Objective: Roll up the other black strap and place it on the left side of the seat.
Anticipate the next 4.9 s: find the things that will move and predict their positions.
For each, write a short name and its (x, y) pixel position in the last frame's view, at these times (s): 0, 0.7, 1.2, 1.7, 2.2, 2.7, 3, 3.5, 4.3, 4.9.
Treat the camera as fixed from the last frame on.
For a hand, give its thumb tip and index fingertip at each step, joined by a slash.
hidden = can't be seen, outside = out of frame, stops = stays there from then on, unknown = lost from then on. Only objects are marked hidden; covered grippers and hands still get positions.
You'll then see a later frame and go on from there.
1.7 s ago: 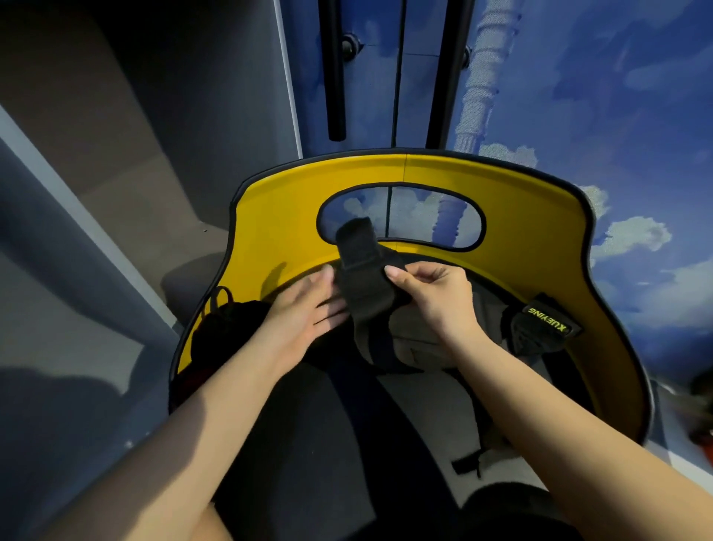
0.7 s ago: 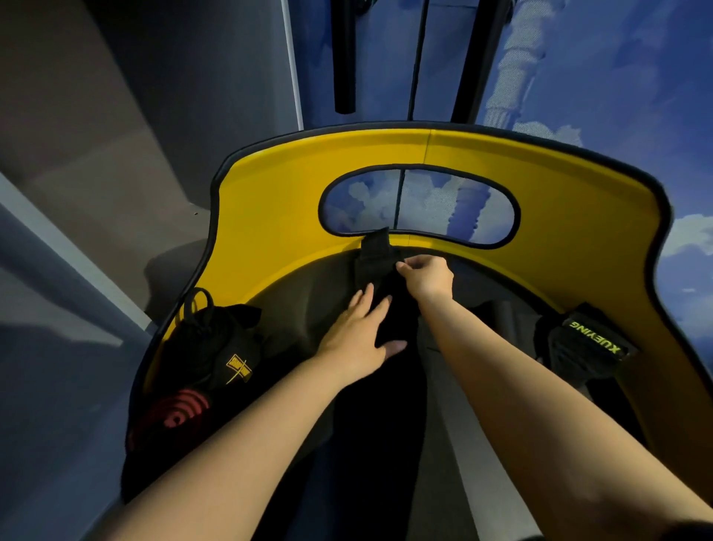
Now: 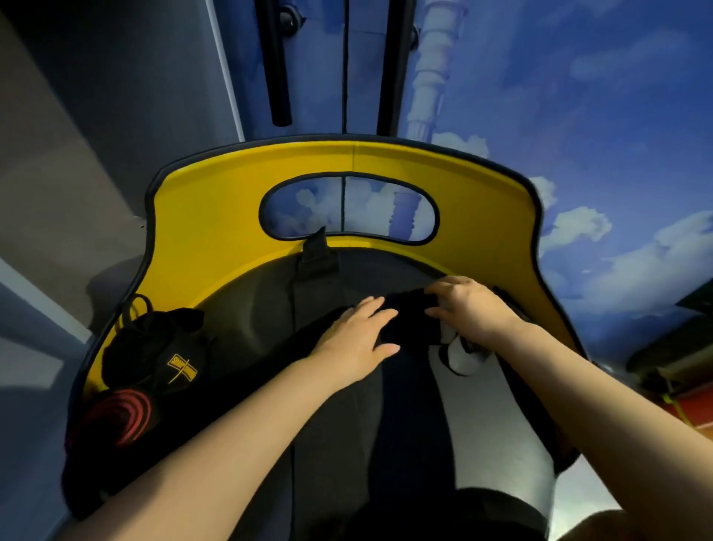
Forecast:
black strap with yellow lettering: (446, 318) (466, 326) (460, 306) (477, 293) (441, 246) (442, 208) (443, 216) (372, 320) (352, 335) (353, 350)
left hand: (397, 340)/(396, 301) (438, 350)/(434, 302) (417, 312)/(429, 290) (418, 341)/(435, 314) (428, 245)/(424, 259) (410, 167)/(416, 172) (386, 136)/(400, 145) (363, 279)/(344, 264) (329, 307)/(321, 281) (318, 353)/(310, 338)
right hand: (425, 310)/(424, 286) (488, 315)/(473, 301) (484, 289)/(478, 282) (494, 278)/(489, 280) (455, 263)/(456, 258) (457, 241)/(449, 248) (460, 223)/(449, 231) (382, 280)/(386, 304) (366, 302)/(377, 302) (364, 381)/(394, 383)

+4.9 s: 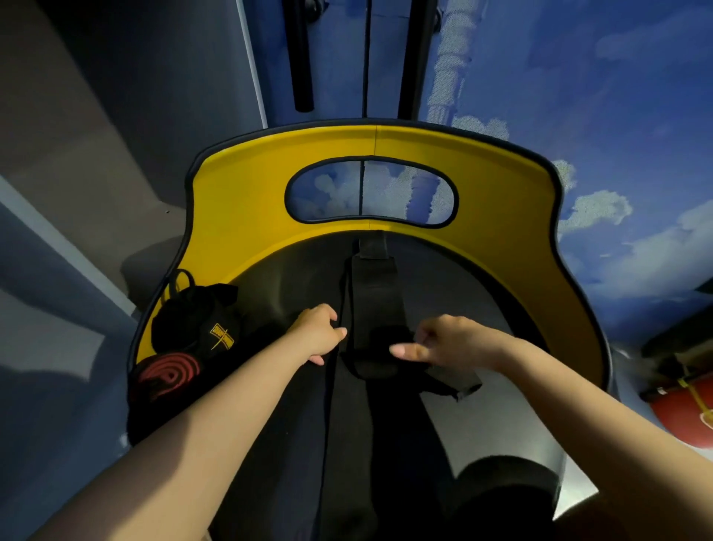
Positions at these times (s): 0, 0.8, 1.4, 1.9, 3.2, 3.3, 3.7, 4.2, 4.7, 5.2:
black strap with yellow lettering: (377, 323) (373, 357) (378, 377) (367, 405) (365, 377) (366, 382) (368, 414) (368, 426) (368, 419) (367, 412)
left hand: (343, 327)/(335, 314) (347, 339)/(338, 330) (368, 378)/(368, 361) (349, 441)/(340, 420) (350, 393)/(347, 343) (348, 408)/(349, 352) (369, 508)/(375, 484) (369, 523)/(378, 500) (367, 539)/(362, 504) (351, 510)/(361, 487)
right hand: (389, 349)/(416, 353) (370, 360)/(366, 362) (384, 375)/(377, 371) (389, 431)/(398, 447) (388, 382)/(394, 342) (392, 400)/(395, 357) (374, 512)/(385, 471) (416, 526)/(412, 495) (415, 518)/(409, 496) (382, 530)/(376, 500)

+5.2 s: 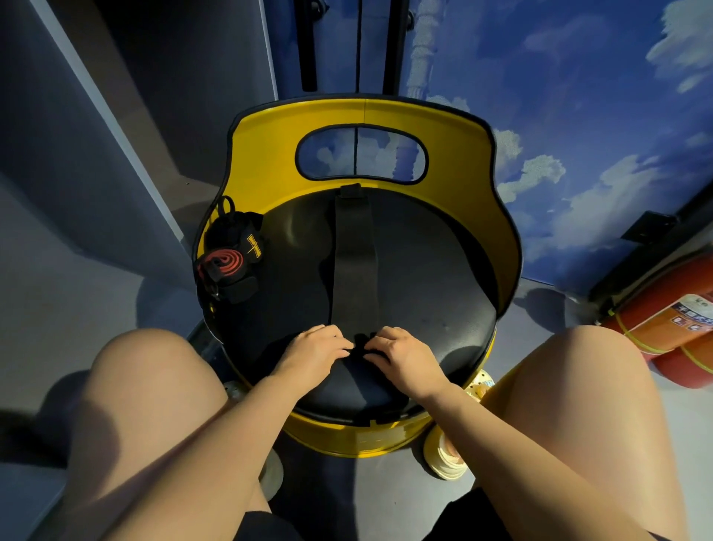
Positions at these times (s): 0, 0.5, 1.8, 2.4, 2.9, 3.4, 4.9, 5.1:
black strap with yellow lettering: (356, 284) (354, 279) (353, 271) (351, 266) (354, 273) (353, 272) (359, 279) (358, 279)
left hand: (346, 344)/(353, 337) (348, 333)/(345, 327) (345, 315)/(339, 315) (346, 317)/(340, 315) (352, 327)/(350, 313) (347, 316)/(345, 317) (361, 332)/(352, 319) (358, 338)/(347, 329)
right hand: (365, 349)/(362, 341) (367, 330)/(369, 334) (364, 320)/(366, 320) (362, 329)/(359, 311) (364, 327)/(361, 319) (361, 320)/(357, 307) (359, 336)/(360, 330) (358, 333)/(358, 323)

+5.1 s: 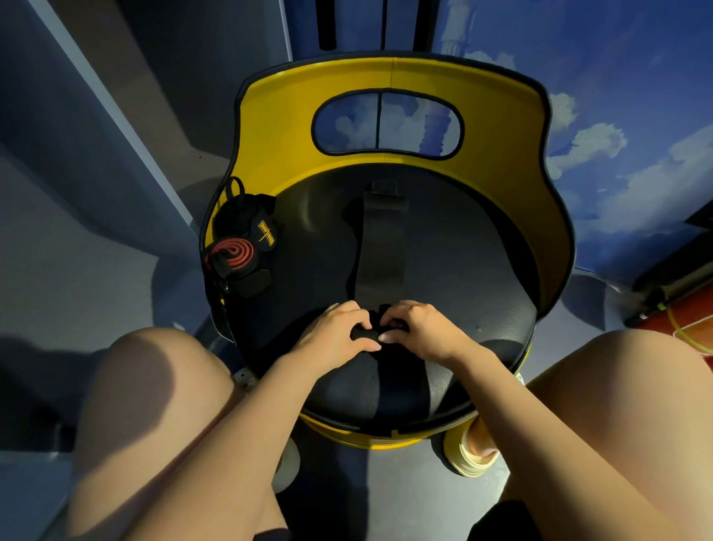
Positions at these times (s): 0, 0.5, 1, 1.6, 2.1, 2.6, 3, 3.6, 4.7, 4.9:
black strap with yellow lettering: (381, 273) (380, 270) (382, 267) (381, 262) (377, 282) (378, 276) (380, 271) (379, 284) (376, 293) (375, 294)
left hand: (380, 341)/(368, 329) (376, 317)/(368, 317) (370, 316)/(370, 298) (370, 293)/(370, 289) (380, 335)/(363, 319) (373, 316)/(368, 300) (375, 301)/(371, 287) (375, 322)/(374, 302) (378, 315)/(374, 307) (378, 312)/(374, 308)
right hand: (380, 335)/(380, 322) (384, 329)/(382, 313) (387, 303)/(385, 300) (387, 313)/(382, 287) (384, 321)/(376, 320) (381, 309)/(378, 294) (384, 319)/(378, 288) (382, 320)/(376, 296) (381, 319)/(377, 301) (386, 348)/(380, 309)

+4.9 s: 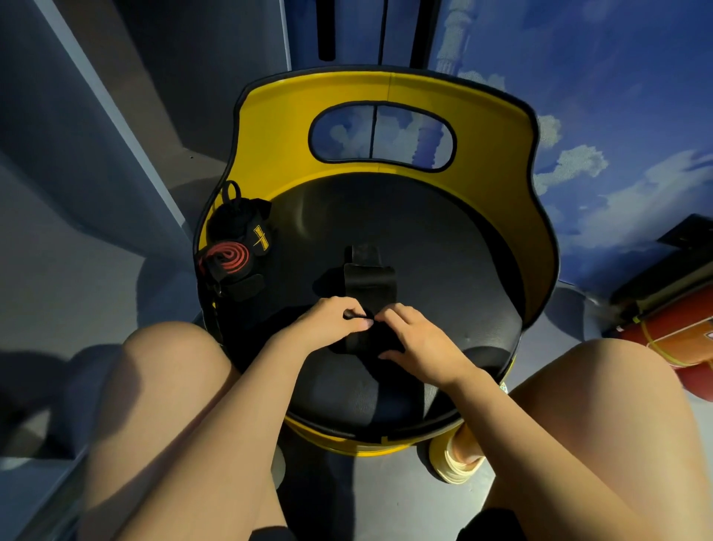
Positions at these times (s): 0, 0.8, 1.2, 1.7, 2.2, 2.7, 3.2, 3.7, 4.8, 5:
black strap with yellow lettering: (369, 301) (371, 311) (375, 311) (373, 312) (371, 304) (377, 302) (376, 302) (377, 291) (375, 265) (374, 262)
left hand: (371, 319)/(367, 316) (372, 335)/(369, 305) (377, 336)/(378, 297) (376, 336)/(375, 305) (376, 332)/(376, 303) (381, 309)/(374, 286) (378, 327)/(373, 285) (373, 305)/(368, 270) (373, 265)/(367, 245) (374, 281)/(367, 239)
right hand: (378, 355)/(373, 316) (374, 349)/(371, 310) (375, 330)/(374, 301) (379, 258)/(379, 281) (371, 269)/(381, 265) (388, 342)/(378, 294) (384, 323)/(376, 286) (381, 315)/(374, 273) (379, 288)/(377, 244) (379, 283)/(377, 240)

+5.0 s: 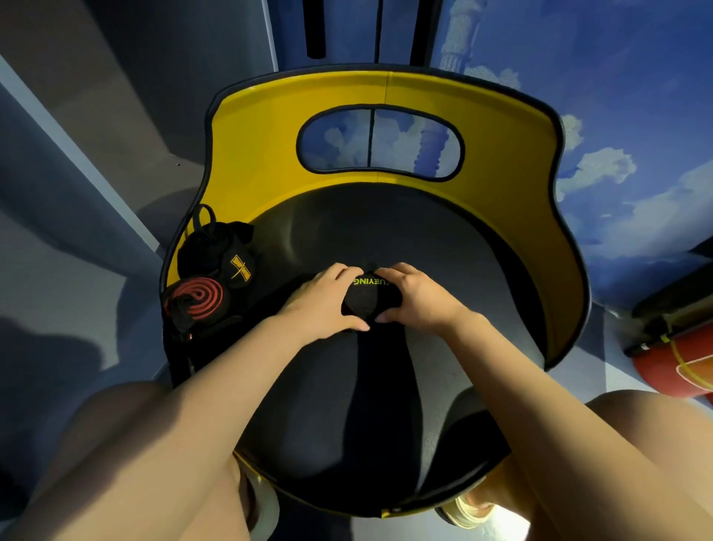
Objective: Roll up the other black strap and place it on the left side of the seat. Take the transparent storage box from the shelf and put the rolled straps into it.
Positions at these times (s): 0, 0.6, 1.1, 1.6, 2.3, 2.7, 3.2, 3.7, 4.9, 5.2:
black strap with yellow lettering: (371, 296) (361, 280) (364, 271) (259, 281) (266, 280) (257, 283) (238, 286) stops
left hand: (371, 318)/(363, 267) (359, 294)/(357, 254) (360, 290)/(362, 241) (260, 299)/(260, 244) (261, 291)/(260, 242) (258, 288)/(245, 229) (149, 191)/(127, 105) unknown
right hand: (377, 319)/(374, 266) (376, 315)/(369, 262) (364, 294)/(373, 254) (250, 312)/(261, 270) (257, 307)/(275, 268) (289, 293)/(301, 245) (222, 191)/(228, 112) outside unknown

